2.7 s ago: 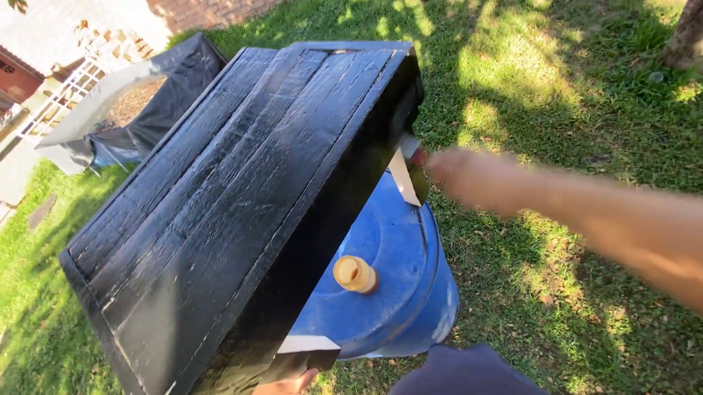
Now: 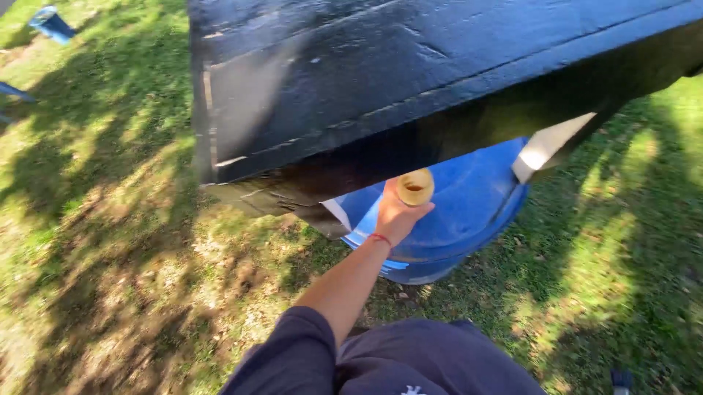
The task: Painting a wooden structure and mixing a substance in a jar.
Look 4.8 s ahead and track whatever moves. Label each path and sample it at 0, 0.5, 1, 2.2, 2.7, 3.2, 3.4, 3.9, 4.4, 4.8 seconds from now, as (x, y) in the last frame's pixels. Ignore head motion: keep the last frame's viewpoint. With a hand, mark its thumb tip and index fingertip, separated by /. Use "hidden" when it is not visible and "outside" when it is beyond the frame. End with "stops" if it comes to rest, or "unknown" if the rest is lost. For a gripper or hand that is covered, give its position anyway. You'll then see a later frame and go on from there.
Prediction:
small glass jar of tan paste: (414, 189) (330, 315) outside outside outside outside outside hidden hidden hidden
left hand: (438, 211)/(413, 176) (364, 316)/(359, 277) outside outside outside outside outside unknown

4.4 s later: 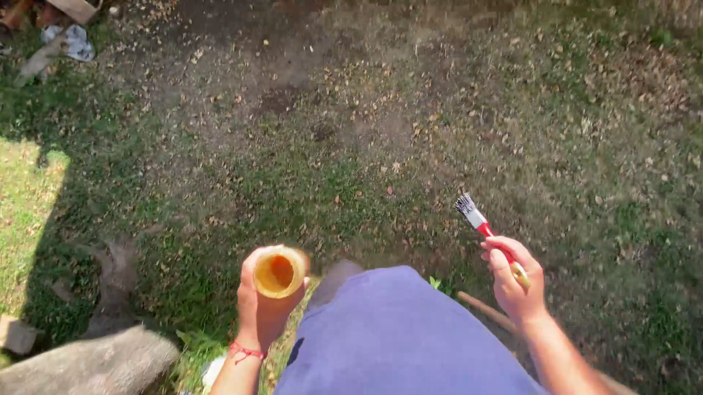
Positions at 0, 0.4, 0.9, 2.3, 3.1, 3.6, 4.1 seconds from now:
small glass jar of tan paste: (279, 272) (279, 35) outside outside outside outside outside
red-handled paintbrush with black bristles: (490, 236) (493, 104) outside outside outside outside outside
left hand: (304, 278)/(270, 248) (297, 61)/(271, 39) outside outside outside outside outside
right hand: (495, 252)/(487, 243) (489, 105)/(488, 101) outside outside outside outside outside

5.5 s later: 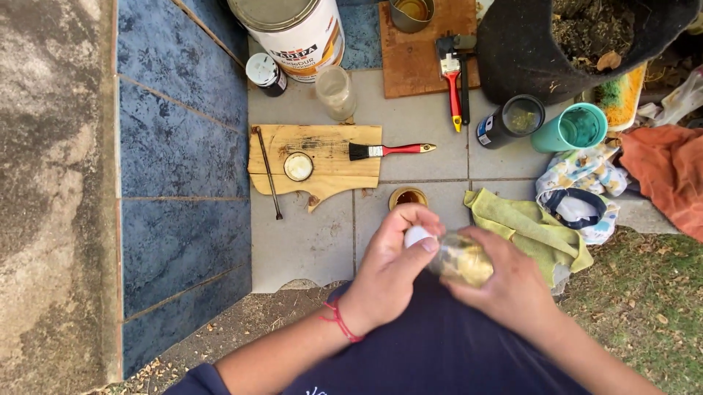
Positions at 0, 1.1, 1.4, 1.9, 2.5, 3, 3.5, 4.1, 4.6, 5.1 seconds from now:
clear plastic bottle of yellowish liquid: (459, 258) (471, 228) (472, 226) (471, 224) (471, 222) (469, 232) (477, 227) (475, 185) (431, 109) (381, 21)
white bottle cap: (417, 238) (364, 218) (354, 246) (347, 246) (349, 245) (388, 232) (425, 229) (427, 176) (455, 166) outside
left hand: (431, 240)/(433, 227) (373, 219)/(353, 236) (362, 246)/(344, 260) (357, 247)/(332, 261) (357, 248)/(338, 255) (387, 245)/(384, 219) (443, 242)/(399, 235) (454, 213)/(443, 195) (557, 194)/(531, 167) (264, 78)/(263, 67)
right hand: (448, 287)/(463, 237) (472, 250)/(487, 210) (473, 249)/(487, 210) (476, 250)/(487, 207) (473, 249)/(486, 206) (460, 258)/(469, 205) (472, 238)/(488, 201) (474, 206)/(490, 163) (446, 212)/(407, 160) (370, 56)/(377, 12)

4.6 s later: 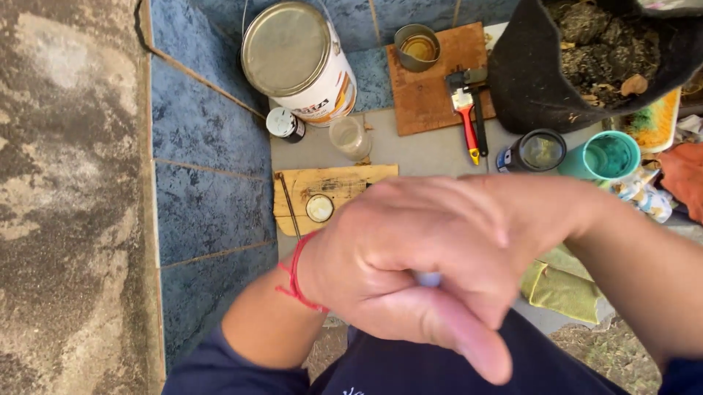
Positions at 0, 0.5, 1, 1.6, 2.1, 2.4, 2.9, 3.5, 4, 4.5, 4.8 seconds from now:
small glass jar of tan paste: (432, 245) (432, 245) (432, 245) (432, 245) (432, 246) (435, 245) (441, 247) (446, 248) (450, 248) stops
clear plastic bottle of yellowish liquid: (433, 162) (375, 89) (365, 88) (369, 128) (369, 128) (369, 128) hidden hidden hidden hidden hidden
white bottle cap: (428, 279) (386, 52) (375, 57) hidden hidden hidden hidden hidden hidden hidden hidden
thin dark metal stirring rod: (289, 204) (290, 208) (291, 211) (388, 228) (483, 289) (434, 261) (440, 251) (438, 250) (436, 262) (438, 267) (437, 256)
left hand: (491, 357)/(478, 313) (275, 155)/(275, 142) (303, 234)/(300, 248) (429, 274)/(428, 277) (435, 284)/(420, 228) (440, 266)/(430, 226) (439, 263)/(429, 227) (438, 265)/(428, 227) (441, 268)/(431, 227) stops
right hand: (446, 281)/(406, 230) (372, 116)/(376, 75) (367, 107)/(382, 52) (433, 305)/(420, 286) (514, 320)/(505, 310) (429, 262)/(437, 266) (432, 249)/(436, 252) (433, 253)/(436, 253) (434, 264)/(434, 260) (435, 267)/(437, 264) (436, 261)/(438, 259)

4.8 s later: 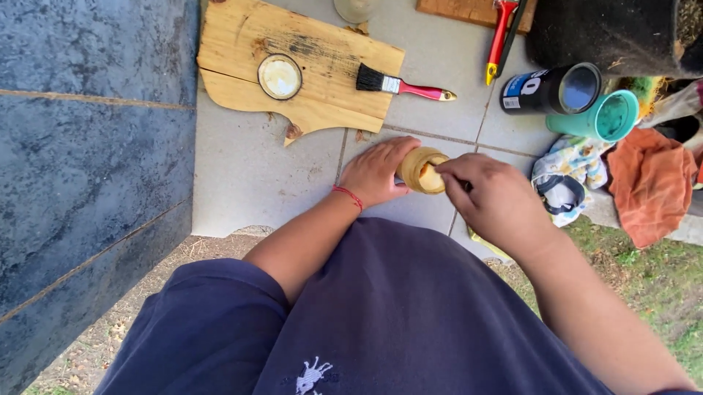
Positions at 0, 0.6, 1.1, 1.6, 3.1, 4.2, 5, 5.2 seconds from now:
thin dark metal stirring rod: (451, 177) (454, 178) (450, 176) (447, 176) (452, 178) (448, 189) (446, 191) (451, 179)

